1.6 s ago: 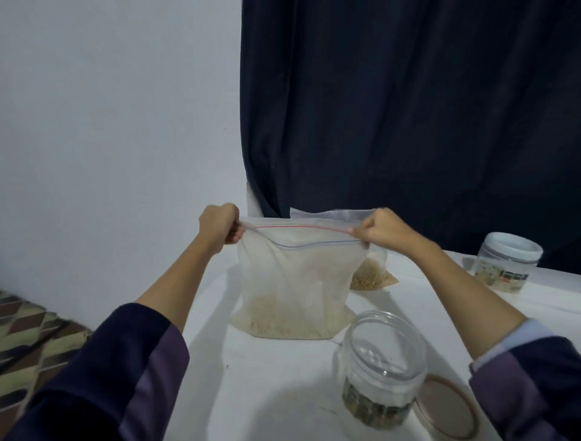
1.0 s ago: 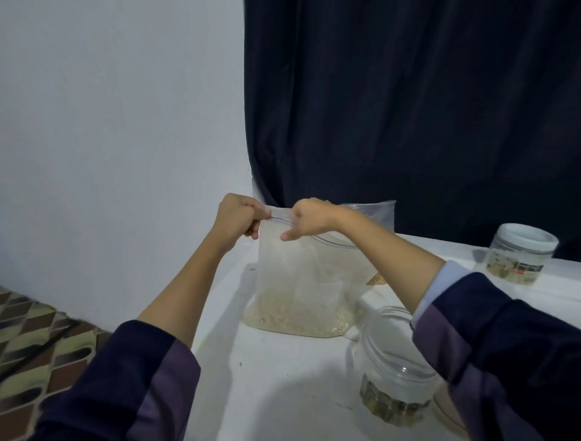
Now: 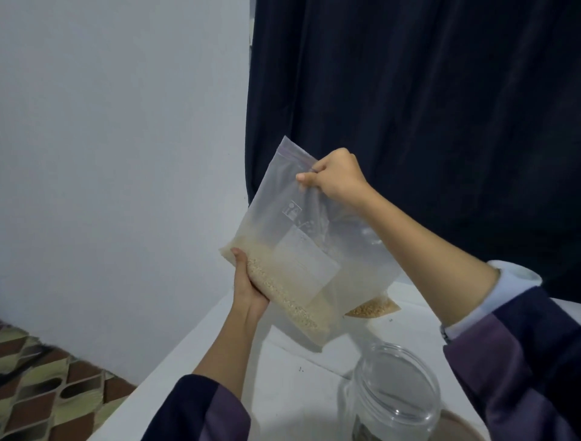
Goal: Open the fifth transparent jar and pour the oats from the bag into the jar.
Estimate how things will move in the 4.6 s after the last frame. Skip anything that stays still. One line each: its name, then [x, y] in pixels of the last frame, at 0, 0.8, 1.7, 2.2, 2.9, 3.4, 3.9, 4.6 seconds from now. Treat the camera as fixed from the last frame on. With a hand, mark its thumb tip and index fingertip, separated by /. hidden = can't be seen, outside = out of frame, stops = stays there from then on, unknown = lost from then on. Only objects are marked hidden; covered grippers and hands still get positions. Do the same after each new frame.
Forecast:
clear zip bag of oats: [307, 246] [314, 202] [309, 217] [312, 223] [323, 248] [326, 247] [335, 251] [343, 249]
left hand: [238, 244]/[262, 242] [238, 169]/[251, 167] [218, 150]/[221, 154] [213, 132]/[219, 150] [231, 124]/[214, 151] [208, 112]/[191, 137] [229, 76]/[210, 129] [243, 125]/[210, 121]
right hand: [296, 175]/[306, 187] [345, 127]/[344, 142] [356, 142]/[355, 155] [384, 153]/[382, 166] [408, 185]/[402, 192] [415, 184]/[403, 190] [426, 179]/[421, 192] [435, 169]/[428, 189]

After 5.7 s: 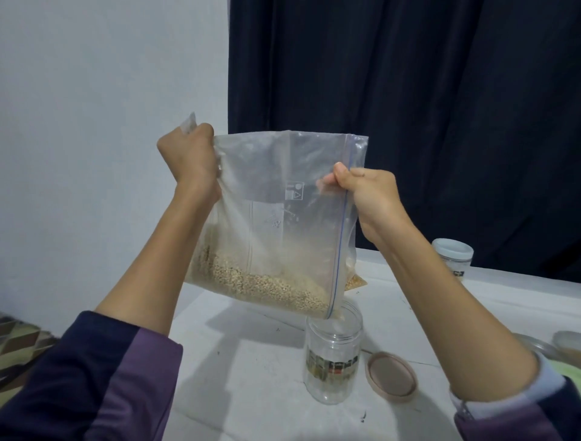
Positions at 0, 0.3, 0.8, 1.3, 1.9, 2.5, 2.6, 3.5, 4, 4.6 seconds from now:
clear zip bag of oats: [278, 221] [278, 218] [276, 221] [272, 220] [268, 220] [263, 221] [261, 223] [261, 228] [264, 227] [271, 229]
left hand: [210, 143]/[184, 141] [208, 141]/[184, 140] [204, 145]/[177, 143] [197, 147]/[168, 145] [194, 146]/[166, 147] [189, 148]/[164, 150] [187, 150]/[155, 150] [186, 157]/[160, 155] [189, 153]/[169, 146] [198, 154]/[173, 155]
right hand: [336, 166]/[324, 180] [337, 164]/[324, 179] [333, 166]/[321, 180] [330, 162]/[316, 180] [331, 160]/[317, 177] [325, 163]/[311, 179] [323, 164]/[308, 180] [319, 168]/[304, 184] [325, 167]/[309, 184] [327, 171]/[313, 187]

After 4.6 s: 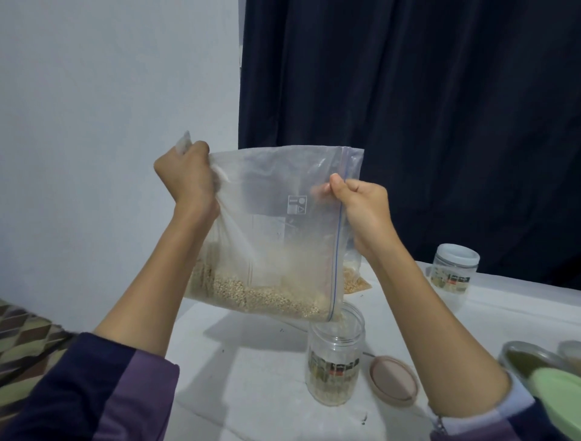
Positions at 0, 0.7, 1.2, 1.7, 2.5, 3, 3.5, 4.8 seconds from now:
left hand: [208, 158]/[184, 159] [204, 158]/[174, 158] [200, 157]/[178, 161] [197, 158]/[182, 156] [192, 161]/[201, 156] [195, 159]/[176, 160] [198, 159]/[176, 158] [204, 157]/[188, 155]

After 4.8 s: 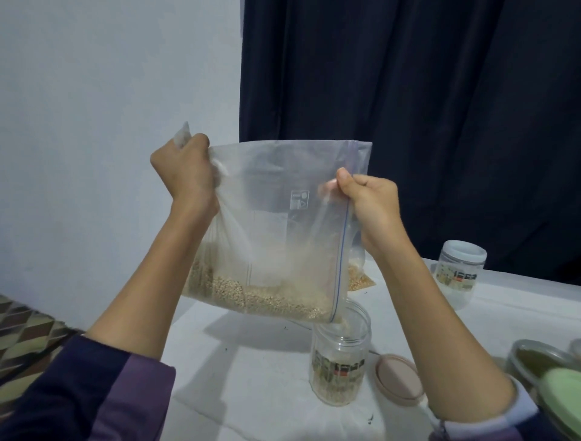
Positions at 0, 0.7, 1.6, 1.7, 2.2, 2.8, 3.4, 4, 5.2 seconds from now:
left hand: [206, 151]/[189, 149] [207, 154]/[179, 155] [207, 155]/[175, 154] [208, 155]/[182, 155] [209, 150]/[180, 151] [209, 149]/[178, 153] [211, 151]/[183, 154] [213, 148]/[183, 149] [210, 153]/[186, 156]

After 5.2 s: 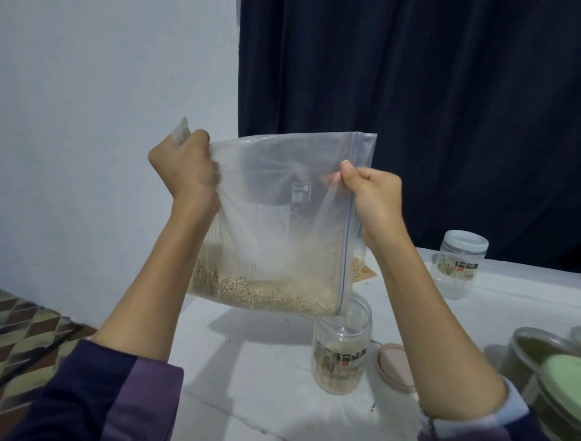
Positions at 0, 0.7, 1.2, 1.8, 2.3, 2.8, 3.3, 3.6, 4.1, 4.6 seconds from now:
clear zip bag of oats: [281, 223] [276, 215] [270, 213] [275, 215] [281, 217] [283, 222] [285, 223] [285, 226] [288, 226] [289, 223]
left hand: [208, 145]/[184, 149] [198, 134]/[166, 135] [191, 134]/[163, 133] [197, 131]/[164, 130] [205, 134]/[174, 134] [212, 136]/[180, 133] [215, 143]/[184, 142] [215, 145]/[186, 144] [216, 144]/[189, 144] [218, 140]/[193, 139]
right hand: [341, 163]/[327, 180] [336, 152]/[321, 171] [330, 152]/[315, 170] [337, 154]/[321, 170] [344, 157]/[325, 174] [342, 162]/[328, 178] [349, 164]/[333, 182] [346, 169]/[330, 185] [349, 168]/[332, 183] [350, 167]/[336, 183]

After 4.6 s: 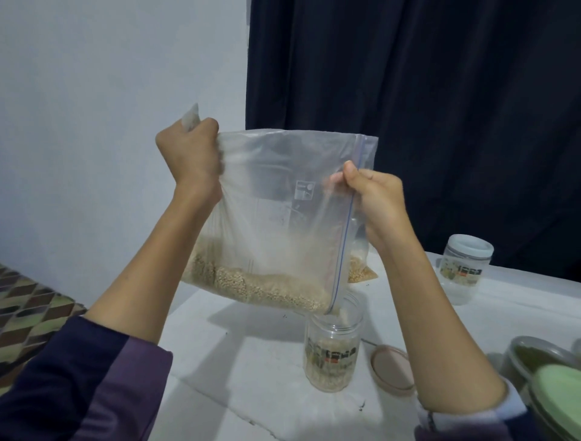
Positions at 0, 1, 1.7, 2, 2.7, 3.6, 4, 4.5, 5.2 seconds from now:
clear zip bag of oats: [280, 218] [278, 216] [290, 225] [291, 226] [290, 224] [288, 219] stops
left hand: [213, 135]/[186, 133] [206, 128]/[184, 131] [231, 118]/[213, 148] [227, 117]/[215, 152] [218, 120]/[207, 151] [219, 120]/[208, 149] [223, 118]/[212, 146] [221, 120]/[210, 150] [221, 115]/[209, 145]
right hand: [343, 165]/[329, 181] [348, 163]/[331, 177] [358, 171]/[343, 184] [355, 172]/[339, 184] [355, 171]/[339, 181] [352, 168]/[337, 183] [352, 166]/[338, 179] stops

